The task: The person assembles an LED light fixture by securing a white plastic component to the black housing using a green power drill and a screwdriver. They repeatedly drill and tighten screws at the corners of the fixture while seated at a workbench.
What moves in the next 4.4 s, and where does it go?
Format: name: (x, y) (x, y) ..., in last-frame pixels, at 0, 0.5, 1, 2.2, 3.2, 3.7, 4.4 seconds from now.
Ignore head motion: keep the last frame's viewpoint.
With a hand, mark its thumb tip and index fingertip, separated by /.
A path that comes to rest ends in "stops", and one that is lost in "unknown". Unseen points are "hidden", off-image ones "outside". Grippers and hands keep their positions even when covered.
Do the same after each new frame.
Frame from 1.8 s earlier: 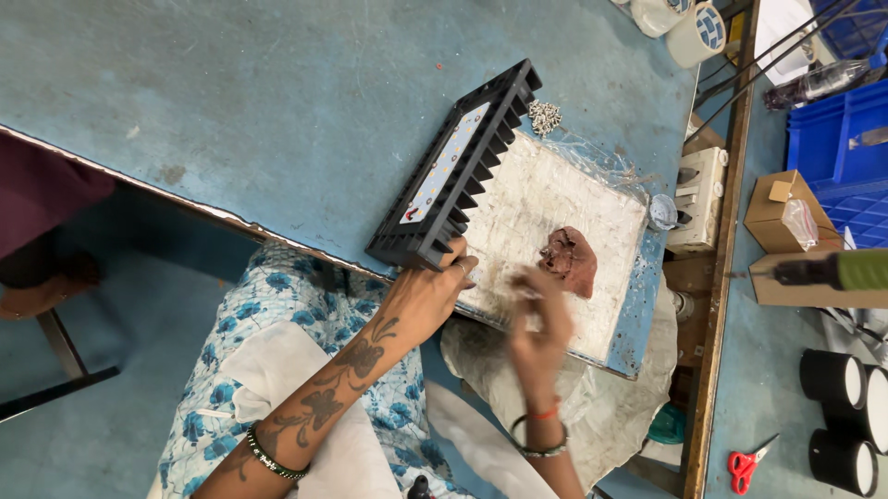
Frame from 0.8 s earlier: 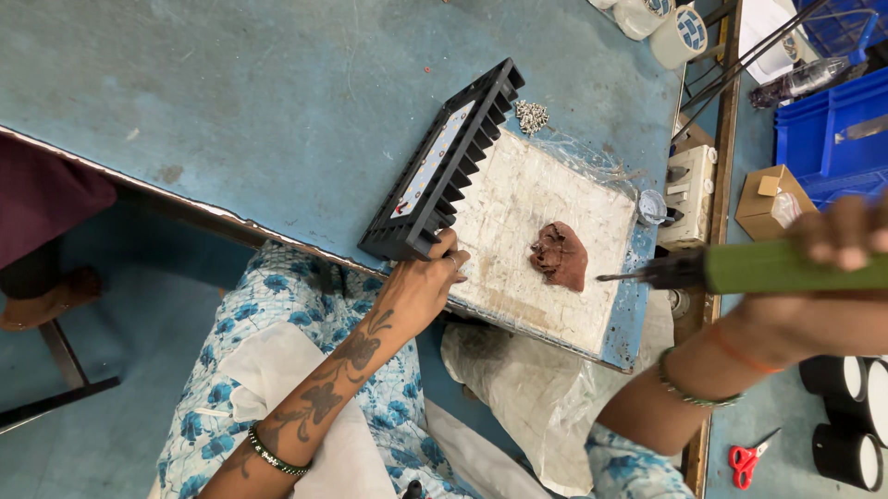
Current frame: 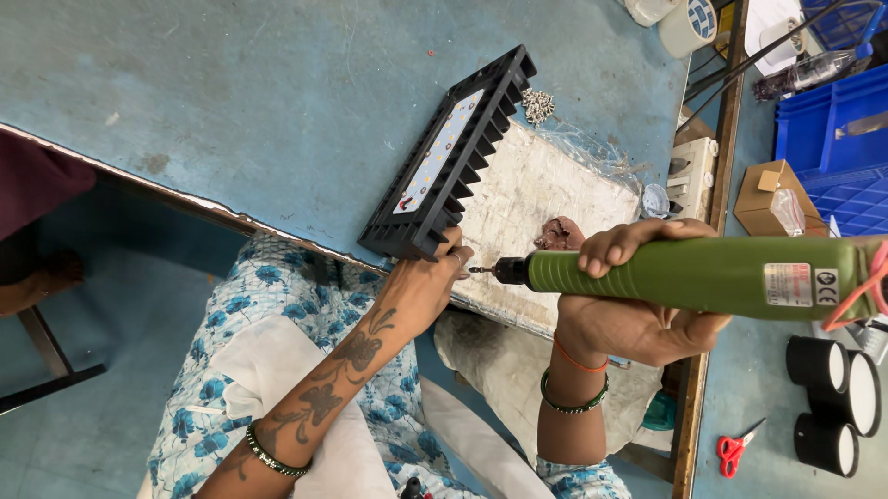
green electric screwdriver: (694, 274) (690, 273) (681, 275) (699, 268) (672, 263) (662, 253) (866, 264)
right hand: (736, 314)/(666, 243) (719, 315)/(652, 242) (705, 319)/(629, 241) (738, 313)/(674, 241) (699, 295)/(630, 226) (706, 295)/(638, 224) (487, 297)/(512, 265)

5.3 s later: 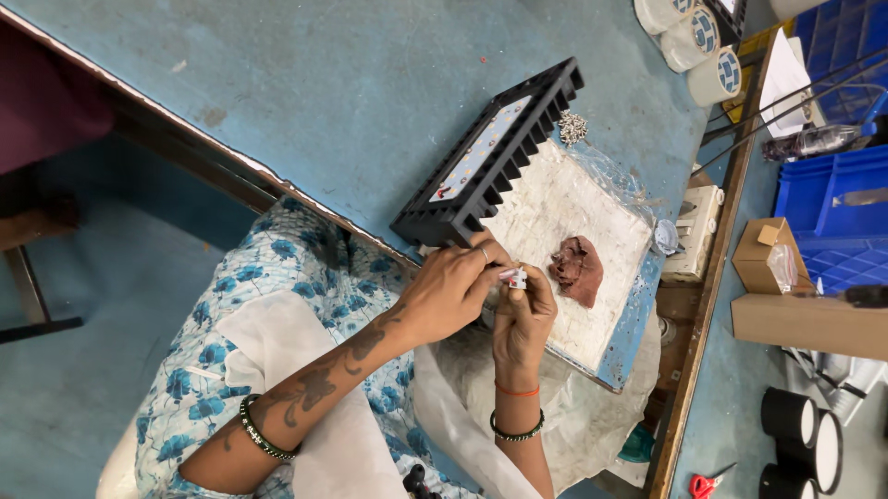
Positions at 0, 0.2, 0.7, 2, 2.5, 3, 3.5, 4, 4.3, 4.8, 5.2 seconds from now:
black LED light housing: (488, 157) (488, 155) (485, 155) (488, 175) stops
green electric screwdriver: (871, 297) (871, 297) (871, 297) (871, 297) (866, 241) (840, 313) (807, 314) (715, 292) (701, 281) (694, 282) (692, 287)
white plastic terminal connector: (518, 279) (518, 279) (519, 279) (502, 270) (511, 268) (510, 261) (507, 270) stops
left hand: (496, 269)/(501, 268) (493, 270)/(500, 267) (490, 269)/(497, 265) (500, 281)/(508, 259) (505, 279)/(512, 255) (508, 276)/(508, 250) (504, 280)/(506, 259) (501, 280)/(505, 261) (500, 280)/(505, 260) (499, 281)/(504, 261) (492, 281)/(511, 258)
right hand: (515, 290)/(525, 269) (518, 291)/(530, 270) (521, 292)/(532, 270) (865, 334)/outside outside outside (870, 368)/(760, 293) (751, 344)/(665, 273) (735, 332)/(655, 262) (731, 335)/(643, 260) (730, 340)/(639, 263)

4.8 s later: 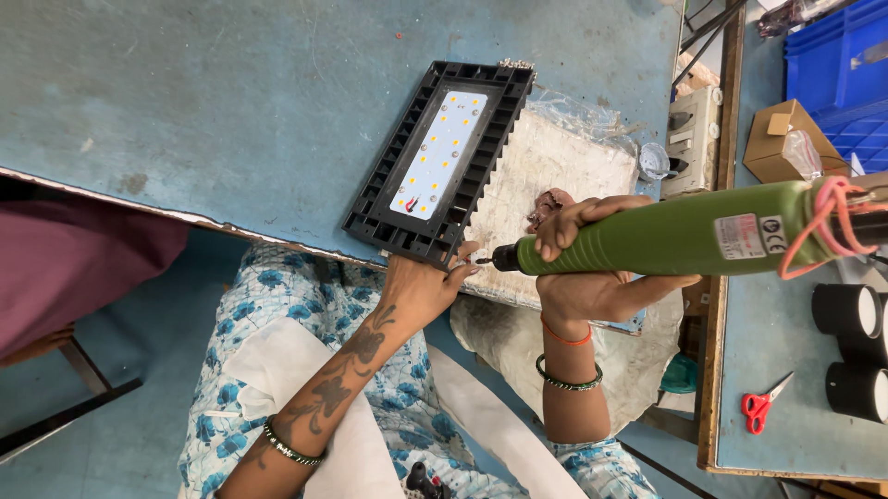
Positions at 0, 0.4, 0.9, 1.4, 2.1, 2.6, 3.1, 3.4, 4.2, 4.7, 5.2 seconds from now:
green electric screwdriver: (659, 236) (658, 242) (666, 239) (676, 245) (670, 246) (783, 228) (800, 206) stops
left hand: (473, 270)/(476, 248) (464, 273)/(478, 245) (449, 268)/(462, 261) (477, 273)/(474, 249) (479, 273)/(474, 250) (472, 278)/(476, 247) (463, 271)/(469, 257) (456, 270)/(476, 252) (460, 272)/(477, 257) (454, 271)/(471, 257) (451, 273)/(458, 257)
right hand: (702, 290)/(598, 225) (700, 296)/(593, 230) (705, 299)/(603, 231) (715, 304)/(616, 230) (713, 296)/(608, 227) (761, 286)/(756, 219) (482, 275)/(478, 251) stops

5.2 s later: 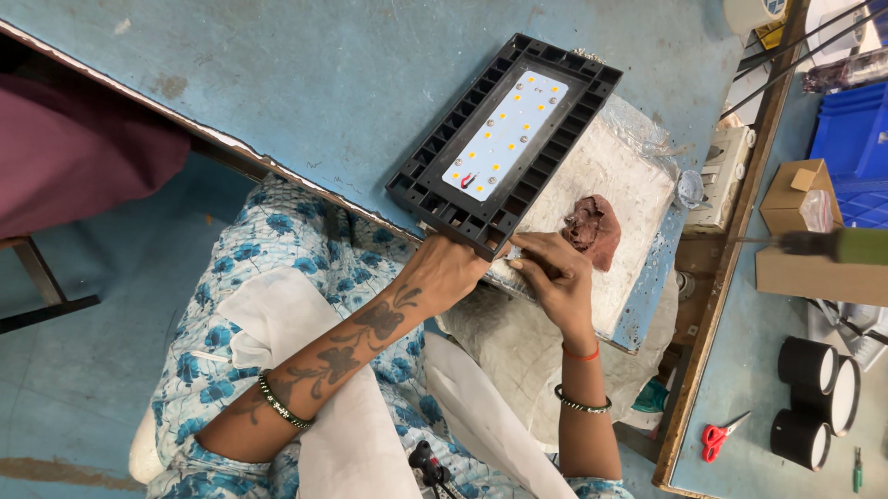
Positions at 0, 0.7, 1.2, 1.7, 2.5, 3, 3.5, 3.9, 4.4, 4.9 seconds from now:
green electric screwdriver: (860, 247) (860, 247) (860, 247) (841, 266) (810, 297) (761, 283) (740, 273) (740, 273) outside (874, 258)
left hand: (478, 254)/(488, 238) (500, 268)/(514, 226) (504, 259)/(511, 233) (508, 259)/(512, 232) (507, 260)/(510, 231) (508, 260)/(510, 232) (507, 258)/(510, 231) (505, 258)/(510, 230) (508, 262)/(511, 234) (487, 262)/(508, 216)
right hand: (514, 262)/(514, 237) (516, 259)/(519, 240) (554, 267)/(552, 249) unknown

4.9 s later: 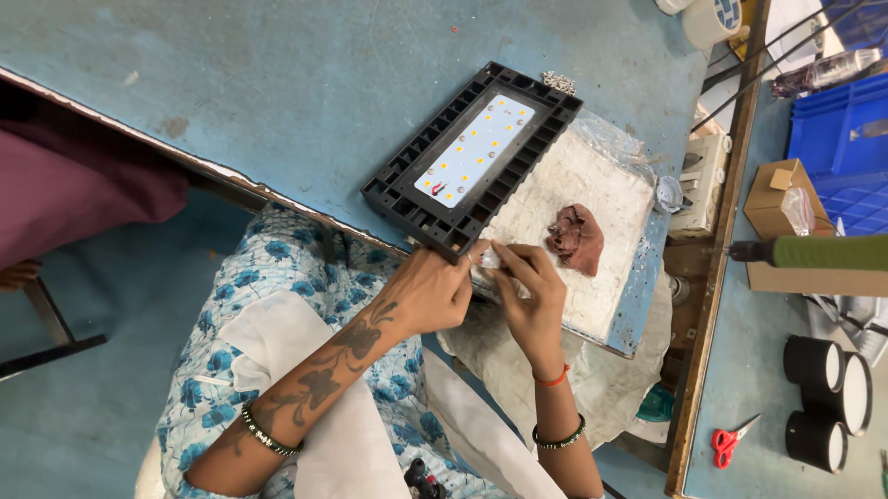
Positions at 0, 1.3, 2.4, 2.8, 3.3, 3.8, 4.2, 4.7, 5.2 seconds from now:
black LED light housing: (475, 158) (447, 123) (429, 106) (415, 94) (429, 103) (436, 101) (434, 83) (410, 131) (410, 131)
white plastic terminal connector: (490, 259) (502, 241) (482, 239) (473, 220) (473, 221) (472, 223) (469, 194) (452, 183) (448, 181)
left hand: (465, 277)/(483, 232) (467, 225)/(476, 225) (450, 215)/(451, 218) (432, 203)/(437, 205) (437, 207)/(447, 213) (443, 219)/(444, 226) (441, 201)/(447, 206) (438, 206)/(445, 206) (435, 202)/(441, 198)
right hand: (491, 274)/(498, 241) (507, 256)/(519, 234) (490, 257)/(503, 232) (485, 241)/(496, 211) (485, 242)/(494, 211) (483, 238)/(487, 208) (478, 203)/(473, 171) (469, 184)/(454, 157) (466, 185)/(453, 157)

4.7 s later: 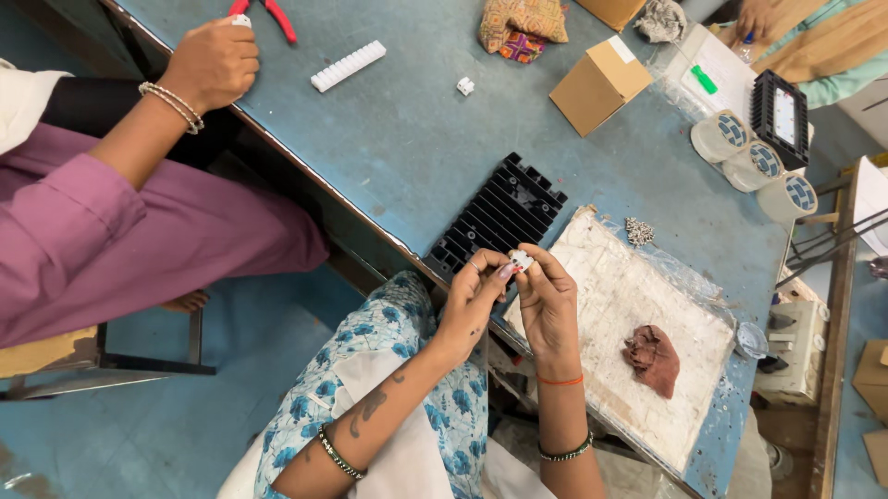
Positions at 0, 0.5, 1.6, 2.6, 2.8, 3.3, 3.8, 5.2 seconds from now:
black LED light housing: (497, 222) (497, 222) (497, 222) (497, 222) (497, 222) (497, 222) (497, 222) (569, 232)
white plastic terminal connector: (520, 259) (518, 259) (522, 263) (534, 285) (531, 287) (534, 309) (532, 311) (576, 369)
left hand: (508, 269)/(514, 272) (507, 269)/(511, 269) (509, 275)/(514, 269) (513, 302)/(492, 257) (500, 314)/(434, 239) (518, 304)/(509, 244) (507, 322)/(445, 243) (561, 328)/(576, 272)
right hand: (533, 265)/(525, 246) (531, 265)/(524, 246) (535, 268)/(529, 251) (542, 285)/(536, 271) (544, 289)/(535, 275) (547, 315)/(541, 300) (539, 317)/(539, 305) (584, 375)/(586, 365)

